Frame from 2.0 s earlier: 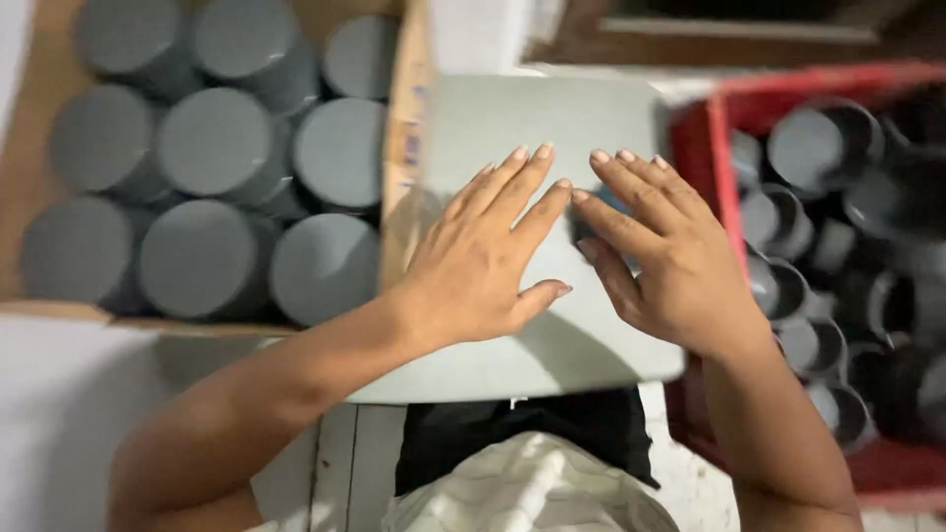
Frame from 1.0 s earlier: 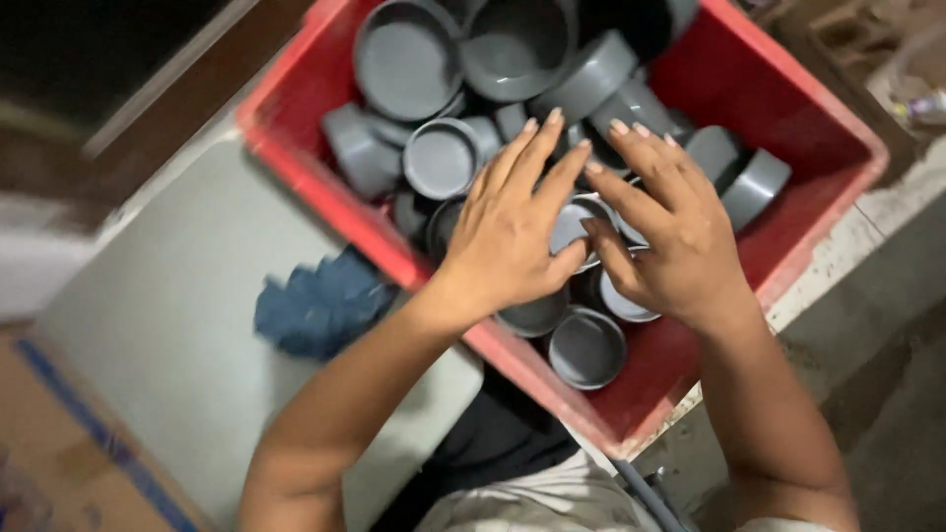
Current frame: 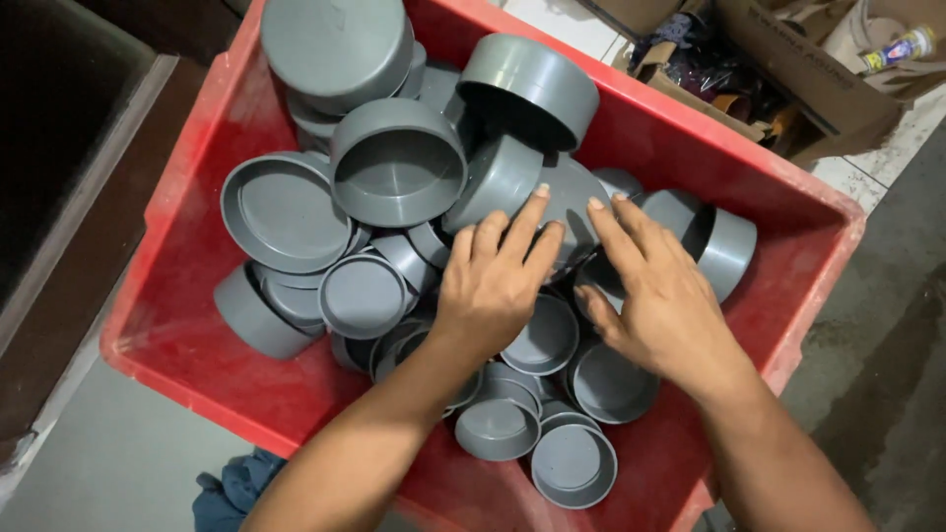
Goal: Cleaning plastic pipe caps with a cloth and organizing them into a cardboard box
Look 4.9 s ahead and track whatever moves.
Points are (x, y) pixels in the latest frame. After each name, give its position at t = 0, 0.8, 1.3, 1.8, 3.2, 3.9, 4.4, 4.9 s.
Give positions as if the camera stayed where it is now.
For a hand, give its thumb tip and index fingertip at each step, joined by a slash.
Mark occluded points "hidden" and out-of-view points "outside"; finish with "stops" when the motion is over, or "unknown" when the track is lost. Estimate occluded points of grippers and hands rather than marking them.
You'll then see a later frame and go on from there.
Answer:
large gray plastic pipe cap: (569, 207) (570, 239) (563, 230) (567, 222) (563, 221) (399, 379) outside outside
left hand: (545, 239)/(554, 225) (590, 339)/(549, 200) (578, 333)/(549, 210) (572, 328)/(544, 206) (568, 331)/(536, 214) outside/(317, 458) outside outside
right hand: (587, 292)/(595, 203) (602, 303)/(606, 224) (583, 327)/(590, 222) (582, 319)/(605, 207) (574, 328)/(610, 225) outside/(359, 489) outside outside

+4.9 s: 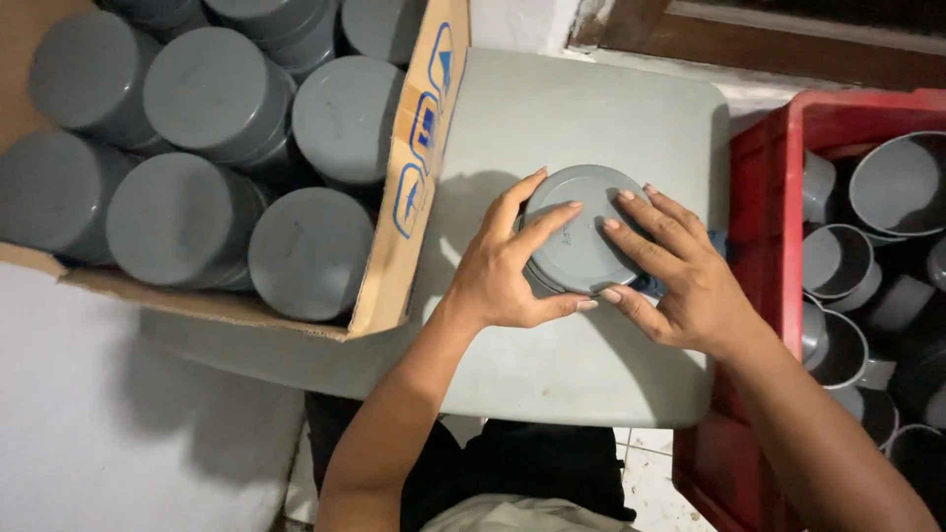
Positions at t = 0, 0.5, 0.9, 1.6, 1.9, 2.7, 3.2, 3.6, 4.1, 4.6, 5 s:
large gray plastic pipe cap: (588, 231) (566, 269) (562, 268) (563, 266) (562, 268) (560, 279) (558, 274) (558, 275) (557, 273) (563, 272) (556, 279)
dark blue cloth: (709, 245) (709, 245) (709, 245) (635, 236) (654, 241) (619, 267) (618, 275) (600, 264) (596, 262) (597, 260) (587, 268)
left hand: (592, 304)/(576, 207) (558, 327)/(557, 243) (559, 327)/(553, 249) (562, 324)/(562, 255) (568, 326)/(565, 254) (560, 328)/(546, 267) (555, 330)/(553, 283) (557, 328)/(561, 266) (555, 325)/(562, 263) (556, 330)/(565, 267) (559, 336)/(562, 265)
right hand: (603, 294)/(607, 225) (574, 319)/(571, 263) (566, 323)/(566, 264) (641, 275)/(640, 210) (683, 284)/(689, 220) (566, 315)/(552, 265) (577, 281)/(585, 270) (597, 261)/(604, 245) (594, 266)/(598, 247) (595, 264)/(598, 242) (584, 272)/(588, 260)

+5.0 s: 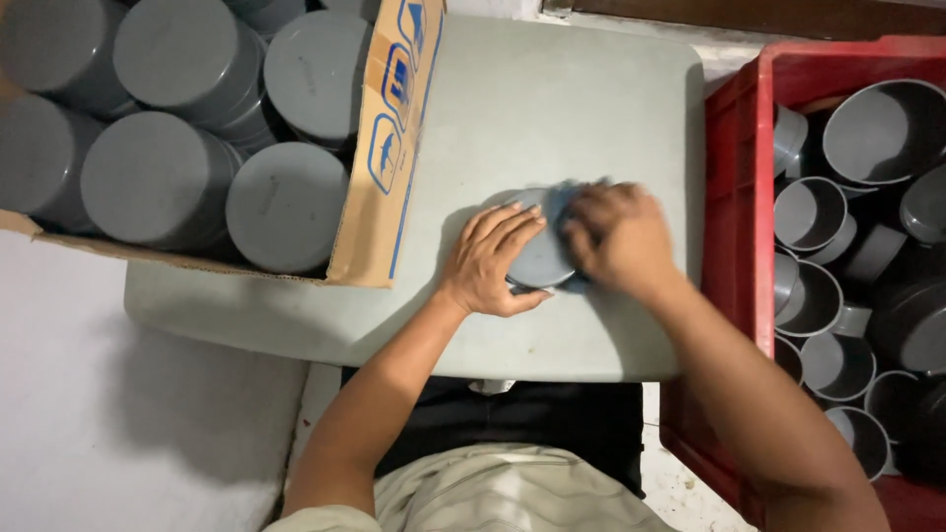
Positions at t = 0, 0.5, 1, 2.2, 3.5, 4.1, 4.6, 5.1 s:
dark blue cloth: (571, 222) (575, 211) (576, 211) (596, 223) (604, 210) (595, 219) (595, 212) (579, 206)
right hand: (569, 228)/(572, 216) (575, 225)/(577, 212) (581, 219)/(582, 206) (536, 291)/(528, 272) (554, 263)/(553, 248) (531, 281)/(524, 262) (547, 277)/(547, 260) (574, 237)/(570, 223)

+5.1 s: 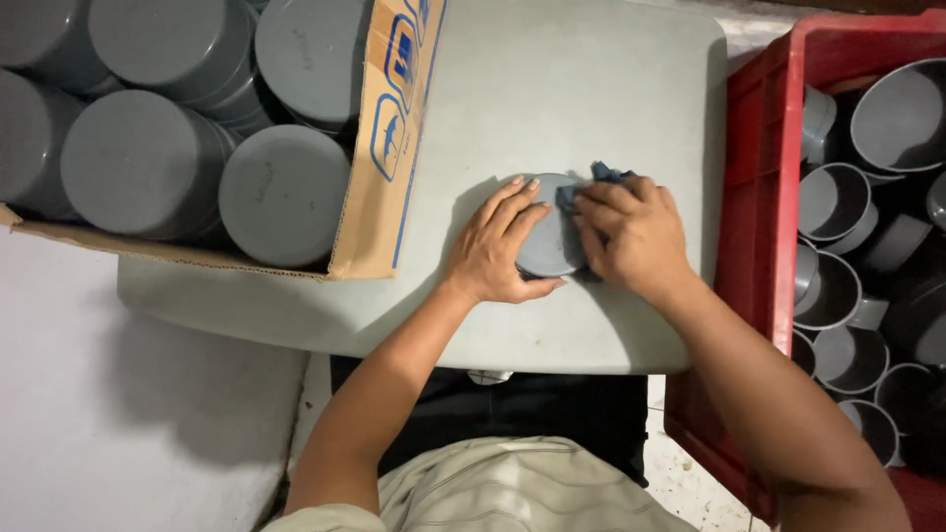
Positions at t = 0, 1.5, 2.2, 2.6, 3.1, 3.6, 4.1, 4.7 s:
dark blue cloth: (591, 195) (604, 200) (598, 201) (603, 201) (595, 200) (597, 198) (611, 197) (608, 220)
left hand: (562, 280)/(548, 206) (552, 274)/(549, 206) (556, 273)/(550, 202) (557, 271)/(548, 201) (560, 270)/(547, 202) (554, 287)/(549, 225) (559, 285)/(553, 211) (537, 262)/(550, 201)
right hand: (585, 228)/(581, 213) (574, 241)/(579, 239) (574, 241)/(580, 238) (577, 243)/(586, 252) (586, 226)/(585, 217) (590, 218)/(586, 206) (582, 228)/(583, 223) (545, 287)/(545, 280)

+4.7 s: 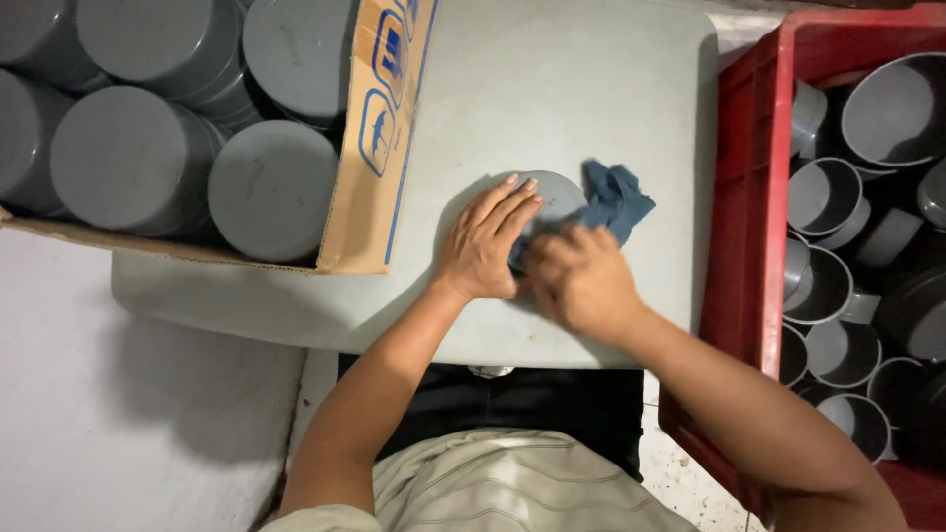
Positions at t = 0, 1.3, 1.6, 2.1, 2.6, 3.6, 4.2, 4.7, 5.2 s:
large gray plastic pipe cap: (541, 220) (534, 217) (537, 223) (536, 219) (538, 227) (543, 253) (535, 273) (540, 280) (535, 272)
dark blue cloth: (599, 214) (598, 207) (581, 200) (578, 202) (580, 198) (592, 228) (575, 247) (579, 259) (568, 265)
left hand: (529, 257)/(541, 196) (536, 266)/(543, 204) (545, 275)/(546, 215) (550, 271)/(543, 212) (550, 283)/(541, 220) (539, 308)/(532, 223) (541, 330)/(524, 237) (540, 335)/(539, 243) (542, 323)/(522, 232)
right hand: (536, 282)/(536, 275) (548, 271)/(550, 268) (582, 214)/(583, 204) (578, 224)/(581, 214) (576, 233)/(584, 224) (578, 310)/(550, 249) (539, 340)/(523, 261) (559, 270)/(570, 218) (539, 265)/(541, 210)

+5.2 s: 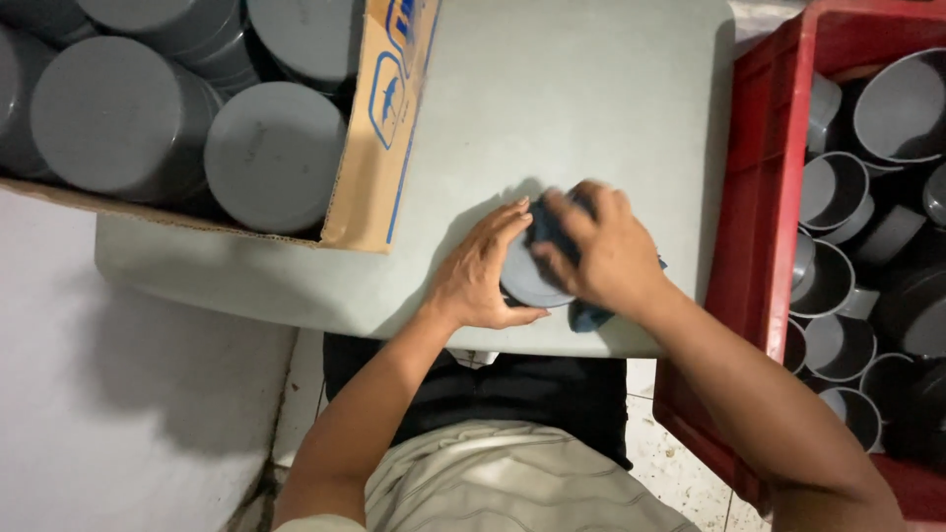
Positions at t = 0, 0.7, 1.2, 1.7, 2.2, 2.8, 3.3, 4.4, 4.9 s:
large gray plastic pipe cap: (542, 257) (544, 244) (535, 219) (533, 241) (529, 225) (533, 229) (531, 228) (538, 216) (526, 212)
left hand: (547, 310)/(531, 215) (549, 303)/(526, 208) (537, 287)/(523, 203) (541, 289)/(526, 238) (553, 276)/(519, 207) (548, 284)/(530, 207) (541, 279)/(527, 209) (530, 268)/(524, 216) (527, 262)/(522, 208)
right hand: (547, 250)/(552, 194) (515, 285)/(517, 233) (513, 289)/(515, 228) (529, 272)/(527, 212) (538, 267)/(539, 212) (523, 283)/(526, 229) (525, 278)/(525, 227) (529, 272)/(525, 225) (534, 265)/(531, 222)

